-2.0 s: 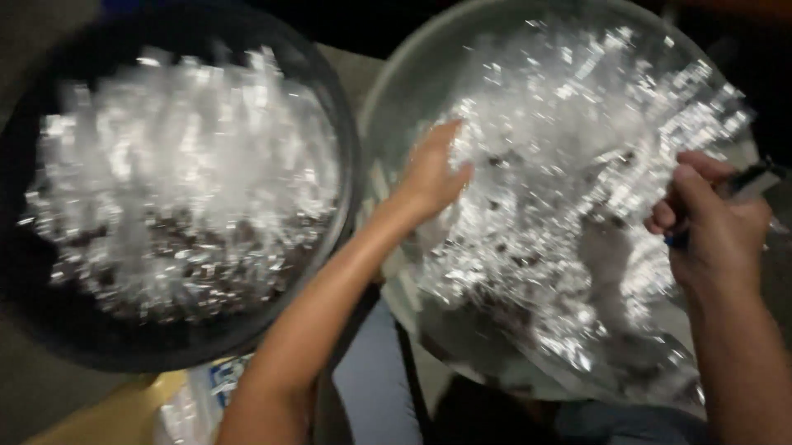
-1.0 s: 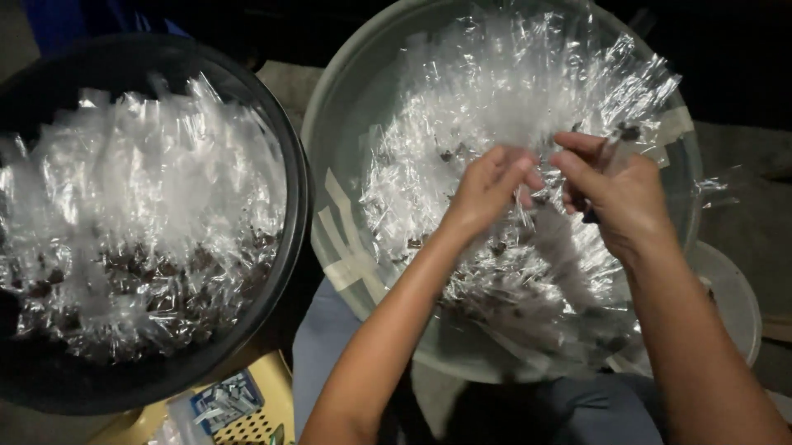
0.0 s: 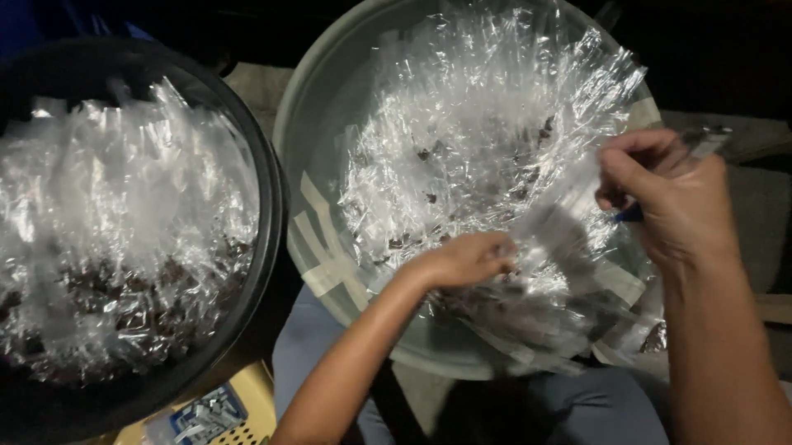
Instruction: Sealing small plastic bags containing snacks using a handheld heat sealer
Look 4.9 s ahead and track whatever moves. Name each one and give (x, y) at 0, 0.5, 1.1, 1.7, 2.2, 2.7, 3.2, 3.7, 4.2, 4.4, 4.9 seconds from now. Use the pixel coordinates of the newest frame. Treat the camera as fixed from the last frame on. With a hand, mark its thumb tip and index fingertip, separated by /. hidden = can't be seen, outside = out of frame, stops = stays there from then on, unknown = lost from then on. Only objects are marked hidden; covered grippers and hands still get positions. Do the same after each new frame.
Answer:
metal stapler with blue end: (678, 167) (700, 170) (616, 156) (575, 173) (584, 171) (702, 152) (724, 150) (565, 182) (560, 184) (563, 181) (589, 162)
bunch of clear filled sachets: (557, 210) (592, 194) (521, 195) (488, 202) (488, 222) (553, 175) (588, 146) (474, 230) (473, 222) (472, 227) (488, 206)
left hand: (508, 264)/(517, 250) (463, 152)/(466, 157) (483, 147)/(481, 131) (459, 171)/(469, 162) (490, 196)/(499, 195) (498, 235)/(503, 242) (455, 257)/(459, 272) (466, 188)/(474, 173) (465, 189)/(464, 179) (465, 203)/(475, 188) (484, 218)/(493, 247)
right hand: (600, 160)/(611, 154) (631, 149)/(642, 150) (551, 155)/(555, 117) (524, 175)/(497, 156) (509, 177)/(511, 159) (620, 121)/(637, 122) (649, 118)/(662, 124) (501, 192)/(497, 152) (492, 196)/(483, 162) (496, 190)/(502, 184) (528, 139)/(534, 122)

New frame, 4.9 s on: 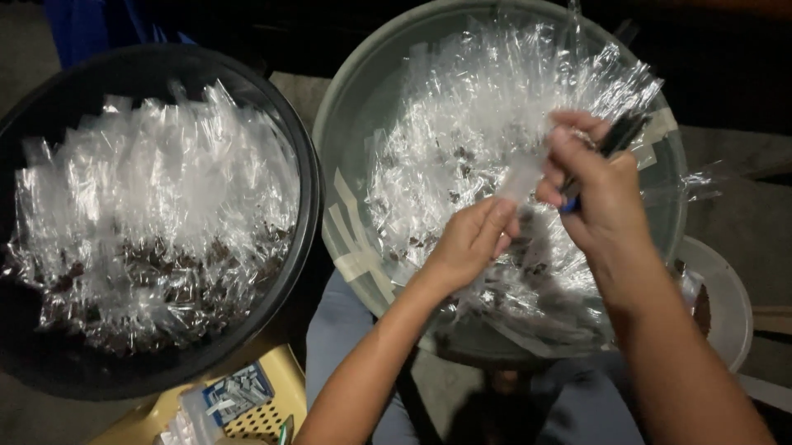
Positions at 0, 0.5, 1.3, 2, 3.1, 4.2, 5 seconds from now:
metal stapler with blue end: (604, 158) (538, 164) (673, 209) (672, 187) (609, 168) (614, 156) (558, 166)
bunch of clear filled sachets: (510, 198) (492, 231) (147, 226) hidden hidden hidden hidden
bunch of clear filled sachets: hidden hidden hidden hidden (433, 149) (514, 176) (499, 198)
left hand: (506, 208)/(514, 237) (514, 228)/(516, 245) (168, 248)/(147, 245) (542, 266)/(561, 249) (443, 156)/(446, 169) (480, 152)/(470, 136) (487, 169)/(493, 167)
right hand: (548, 137)/(554, 122) (522, 126)/(515, 166) (640, 216)/(669, 221) (640, 187)/(649, 190) (574, 171)/(574, 170) (545, 164)/(563, 155) (505, 178)/(506, 158)

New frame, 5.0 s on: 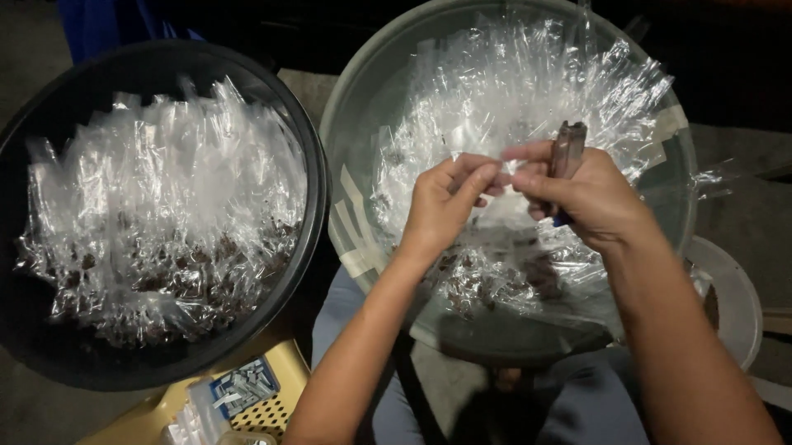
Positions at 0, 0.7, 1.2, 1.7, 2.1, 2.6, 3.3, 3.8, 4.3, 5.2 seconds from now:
metal stapler with blue end: (566, 167) (577, 171) (704, 158) (636, 163) (614, 166) (595, 164) (544, 160) (572, 154) (615, 159) (626, 157)
bunch of clear filled sachets: (505, 198) (509, 218) (595, 188) (549, 203) (526, 190) (522, 209) (496, 226) (498, 231) (182, 190) hidden
left hand: (494, 169)/(500, 167) (536, 236)/(534, 234) (467, 206)/(459, 195) (501, 153)/(506, 150) (517, 202)/(524, 150) (534, 201)/(549, 224) (511, 211)/(516, 240) (462, 286)/(463, 291) (205, 208)/(162, 198) (462, 180)/(426, 142)
right hand: (512, 177)/(513, 158) (523, 190)/(528, 185) (627, 160)/(644, 152) (577, 170)/(586, 168) (556, 175)/(544, 151) (533, 174)/(549, 170) (546, 110)/(524, 162) (581, 107)/(561, 149) (627, 108)/(596, 139) (612, 118)/(596, 139)

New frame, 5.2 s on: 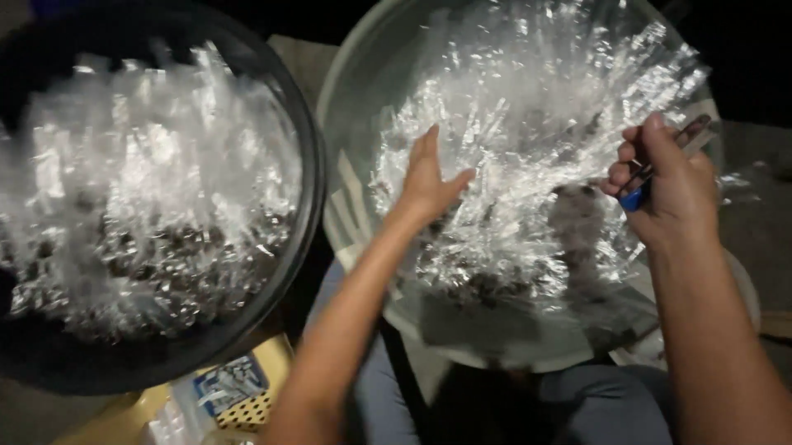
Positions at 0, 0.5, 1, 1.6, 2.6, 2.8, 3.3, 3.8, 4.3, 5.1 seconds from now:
metal stapler with blue end: (662, 158) (649, 166) (614, 155) (698, 142) (701, 164) (604, 184) (611, 165) (568, 170) (584, 150) (612, 163)
bunch of clear filled sachets: hidden (493, 164) (532, 182) (572, 159) (562, 146) (523, 231) (523, 209) (497, 216) (517, 241) (81, 192)
left hand: (472, 171)/(433, 127) (489, 142)/(504, 141) (540, 178)/(544, 182) (484, 179)/(502, 187) (432, 136)/(462, 157) (445, 150)/(501, 139) (534, 215)/(542, 237) (495, 197)/(501, 225) (514, 280)/(509, 294) (115, 213)/(88, 206)
right hand: (651, 113)/(629, 136) (603, 143)/(608, 149) (561, 136)/(566, 135) (641, 111)/(660, 124) (601, 153)/(620, 149) (533, 208)/(528, 152) (535, 167)/(551, 158) (545, 144)/(514, 142) (578, 102)/(569, 143) (617, 115)/(599, 144)

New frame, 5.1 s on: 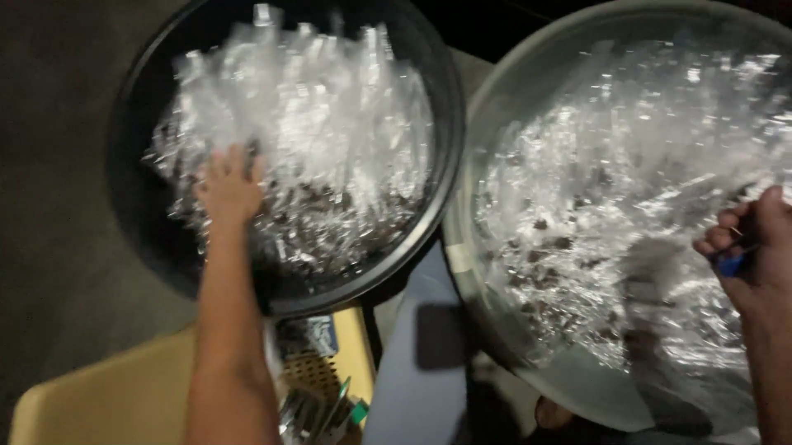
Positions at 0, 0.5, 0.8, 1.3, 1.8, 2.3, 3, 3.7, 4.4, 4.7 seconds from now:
metal stapler with blue end: (757, 235) outside outside (776, 238) outside (791, 236) outside (775, 251) outside outside
bunch of clear filled sachets: hidden hidden (630, 238) (624, 195) (724, 218) (673, 229) (670, 243) (657, 268) outside (755, 271)
left hand: (256, 156)/(233, 144) (496, 152)/(468, 115) (617, 247)/(604, 232) (642, 183)/(643, 184) (610, 222)/(616, 233) (640, 236)/(643, 256) (633, 240)/(637, 261) (682, 284)/(677, 281) (604, 233)/(606, 248) (633, 200)/(614, 196)
right hand: (780, 186)/(746, 211) outside outside (749, 202)/(729, 204) outside (732, 213)/(710, 194) (733, 229)/(740, 228) (694, 251)/(697, 250) outside outside

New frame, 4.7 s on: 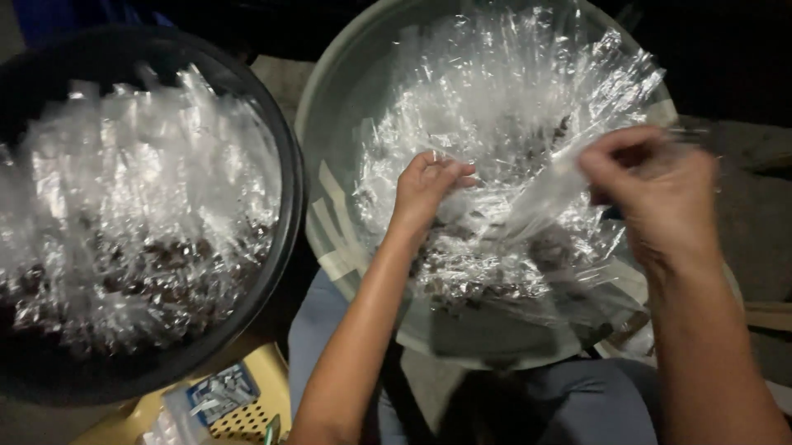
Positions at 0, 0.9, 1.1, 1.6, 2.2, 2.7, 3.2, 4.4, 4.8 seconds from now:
metal stapler with blue end: (656, 163) (565, 165) (581, 160) (563, 167) (582, 158) (541, 151) (607, 144) (504, 184) (649, 179)
bunch of clear filled sachets: (544, 198) (488, 202) (492, 201) (469, 204) (496, 195) (490, 225) (406, 256) (151, 186) hidden
bunch of clear filled sachets: hidden hidden hidden hidden hidden hidden hidden (447, 211) (546, 202)
left hand: (458, 163)/(446, 163) (467, 196)/(473, 163) (469, 215)/(483, 179) (443, 241)/(418, 159) (488, 203)/(500, 224) (500, 232)/(502, 250) (413, 224)/(428, 247) (196, 181)/(145, 165) (541, 226)/(543, 200)
right hand: (585, 156)/(597, 151) (505, 175)/(503, 131) (518, 166)/(517, 144) (499, 183)/(511, 176) (534, 130)/(539, 121) (532, 102)/(521, 149) (605, 96)/(588, 128) (455, 206)/(476, 225) (575, 173)/(583, 172)

